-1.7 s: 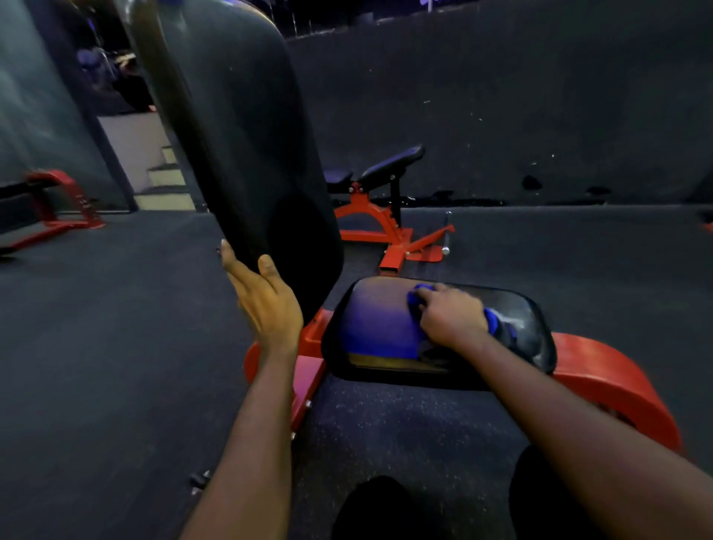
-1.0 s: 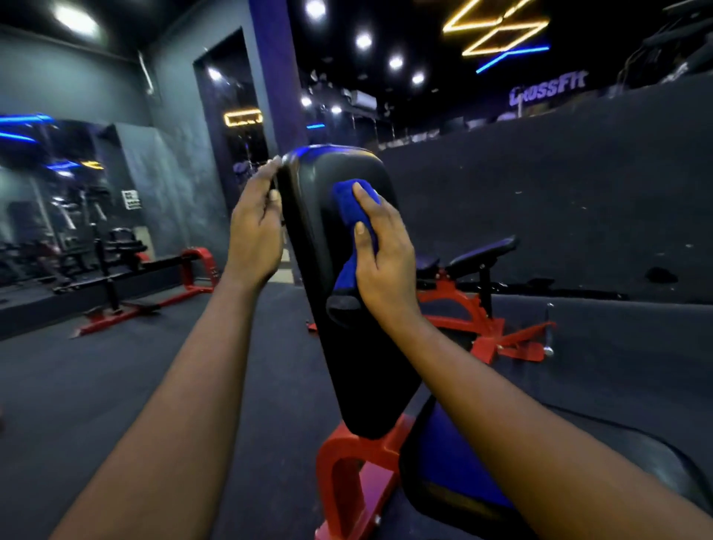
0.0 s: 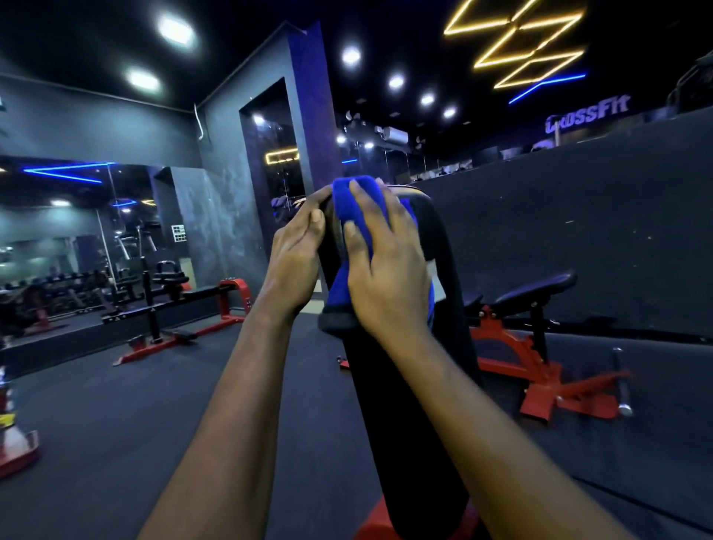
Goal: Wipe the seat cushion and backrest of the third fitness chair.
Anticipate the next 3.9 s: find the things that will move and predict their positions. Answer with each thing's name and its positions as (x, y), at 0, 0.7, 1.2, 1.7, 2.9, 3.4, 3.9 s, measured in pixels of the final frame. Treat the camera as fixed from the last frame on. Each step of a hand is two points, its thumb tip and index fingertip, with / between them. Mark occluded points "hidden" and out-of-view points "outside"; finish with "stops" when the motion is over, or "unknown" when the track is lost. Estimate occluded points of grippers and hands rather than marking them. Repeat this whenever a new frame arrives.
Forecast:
blue and dark grey cleaning cloth: (370, 254) (371, 242) (366, 252) (385, 242) (394, 252) (403, 231) (411, 227)
right hand: (351, 222)/(355, 184) (355, 213)/(359, 175) (355, 232)/(355, 189) (380, 203)/(379, 172) (395, 219)/(400, 182) (401, 189)/(401, 171) (406, 187)/(398, 179)

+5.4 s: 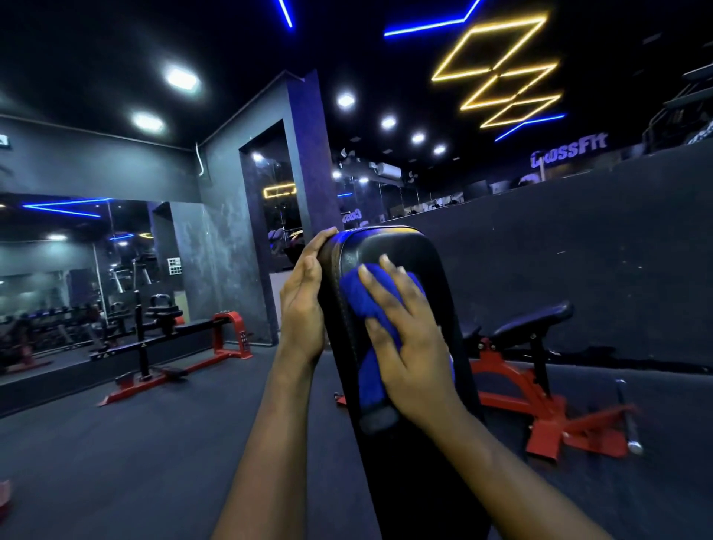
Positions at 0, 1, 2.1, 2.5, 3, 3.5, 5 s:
blue and dark grey cleaning cloth: (387, 340) (396, 291) (446, 316) (407, 355) (444, 349) (400, 349) (434, 538)
left hand: (317, 255)/(335, 235) (327, 249)/(339, 232) (324, 255)/(334, 234) (322, 256)/(332, 235) (326, 268)/(327, 240) (332, 278)/(325, 247) (349, 334)/(318, 294)
right hand: (372, 314)/(367, 270) (393, 250)/(399, 216) (452, 276)/(444, 263) (387, 341)/(388, 292) (442, 331)/(447, 301) (393, 314)/(396, 270) (430, 523)/(433, 466)

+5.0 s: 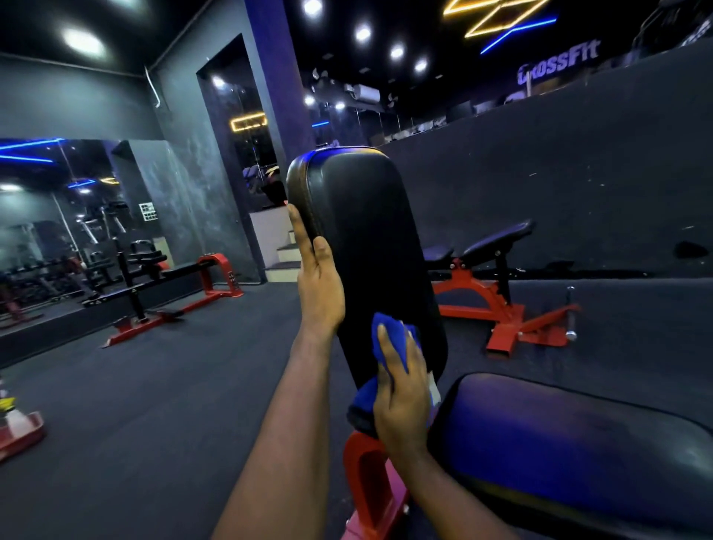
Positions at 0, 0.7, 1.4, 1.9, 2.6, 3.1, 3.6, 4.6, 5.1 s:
blue and dark grey cleaning cloth: (388, 373) (427, 355) (427, 352) (435, 339) (434, 340) (406, 253) (435, 334) (396, 313) (387, 299)
left hand: (318, 236)/(290, 205) (336, 286)/(313, 256) (334, 290)/(313, 260) (334, 289)/(312, 259) (336, 290)/(314, 259) (334, 290)/(312, 259) (335, 291)/(314, 260) (333, 285)/(313, 255) (332, 279)/(329, 250)
right hand: (386, 366)/(387, 329) (435, 335)/(444, 314) (435, 328)/(443, 307) (441, 313)/(447, 298) (434, 325)/(439, 302) (401, 242)/(405, 214) (440, 311)/(442, 291) (386, 298)/(383, 264) (373, 298)/(362, 262)

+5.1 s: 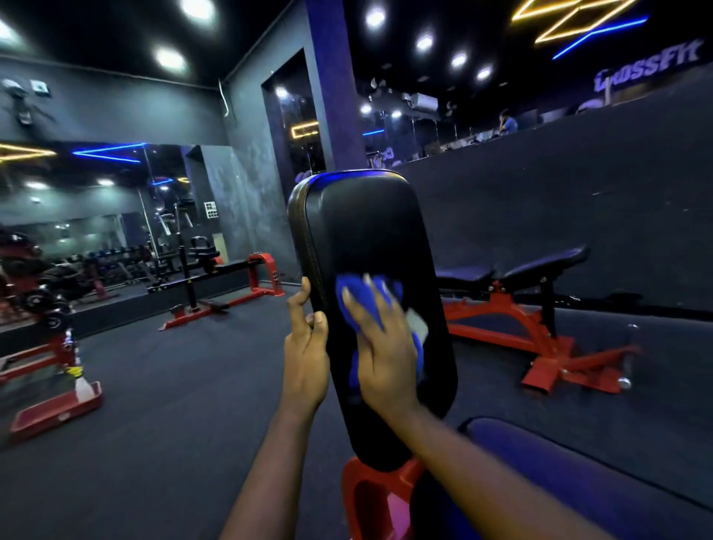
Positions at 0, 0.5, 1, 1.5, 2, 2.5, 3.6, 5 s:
blue and dark grey cleaning cloth: (377, 334) (399, 240) (444, 363) (443, 347) (448, 361) (438, 325) (386, 179) (324, 221)
left hand: (321, 308)/(316, 280) (318, 311)/(316, 279) (327, 315)/(312, 283) (328, 316)/(314, 283) (329, 316)/(313, 282) (329, 316)/(312, 282) (309, 260)/(301, 234) (221, 270)/(241, 266)
right hand: (363, 331)/(352, 294) (393, 225)/(389, 190) (457, 341)/(457, 322) (449, 305)/(447, 313) (449, 330)/(438, 331) (441, 296)/(429, 291) (373, 140)/(365, 143) (280, 245)/(275, 236)

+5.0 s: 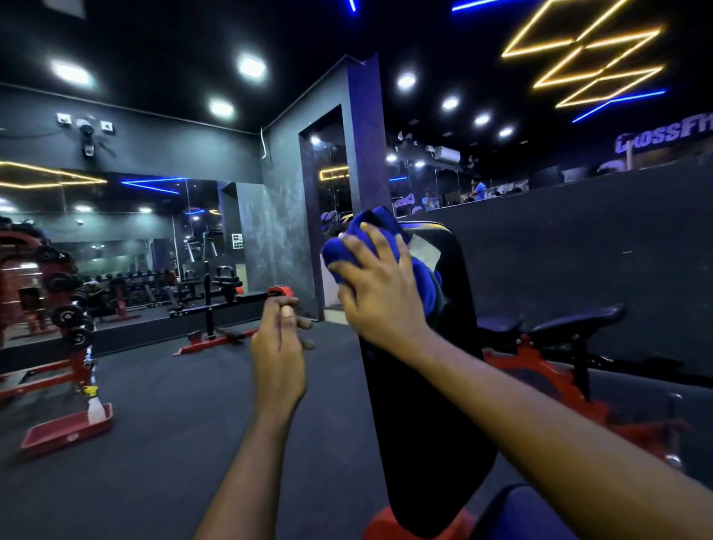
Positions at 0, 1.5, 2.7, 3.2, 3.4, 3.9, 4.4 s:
blue and dark grey cleaning cloth: (384, 265) (404, 424) (427, 501) (468, 490) (482, 530) outside (601, 539)
left hand: (285, 305)/(303, 302) (361, 264)/(354, 249) (370, 321)/(357, 318) (371, 327)/(361, 323) (370, 337)/(356, 334) (471, 461)/(480, 472) (520, 459)/(527, 469)
right hand: (342, 285)/(336, 276) (376, 434)/(360, 393) (470, 478)/(488, 474) (482, 465)/(496, 450) (494, 478)/(493, 458) outside/(584, 522) (564, 483)/(555, 458)

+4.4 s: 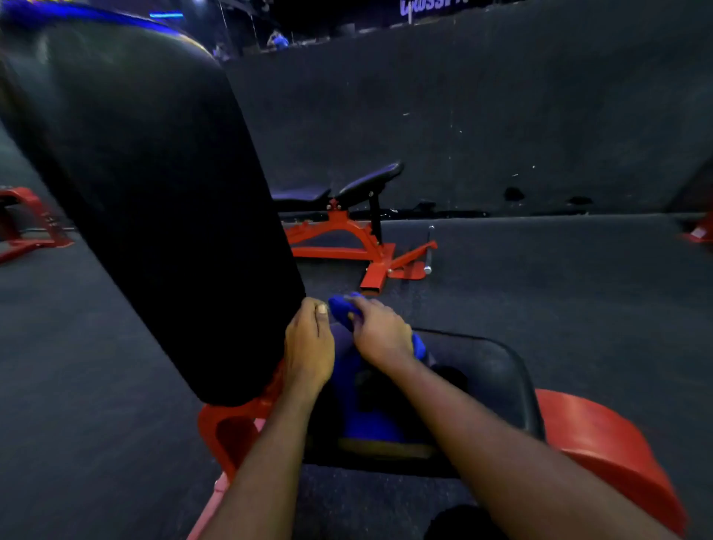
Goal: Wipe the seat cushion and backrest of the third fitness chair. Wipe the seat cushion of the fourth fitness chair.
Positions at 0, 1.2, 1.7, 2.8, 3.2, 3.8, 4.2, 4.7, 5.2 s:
blue and dark grey cleaning cloth: (379, 343) outside outside (597, 1) (508, 45) (417, 91) (395, 110) (385, 127) (389, 152)
left hand: (318, 309)/(325, 314) outside outside outside (478, 30)/(480, 33) (406, 92)/(408, 95) (409, 107)/(410, 112) (409, 125)/(405, 131) (409, 146)/(400, 157)
right hand: (354, 314)/(348, 297) outside outside (595, 0)/outside (503, 41)/(500, 42) (412, 90)/(411, 88) (393, 108)/(391, 110) (386, 127)/(376, 126) (401, 152)/(392, 152)

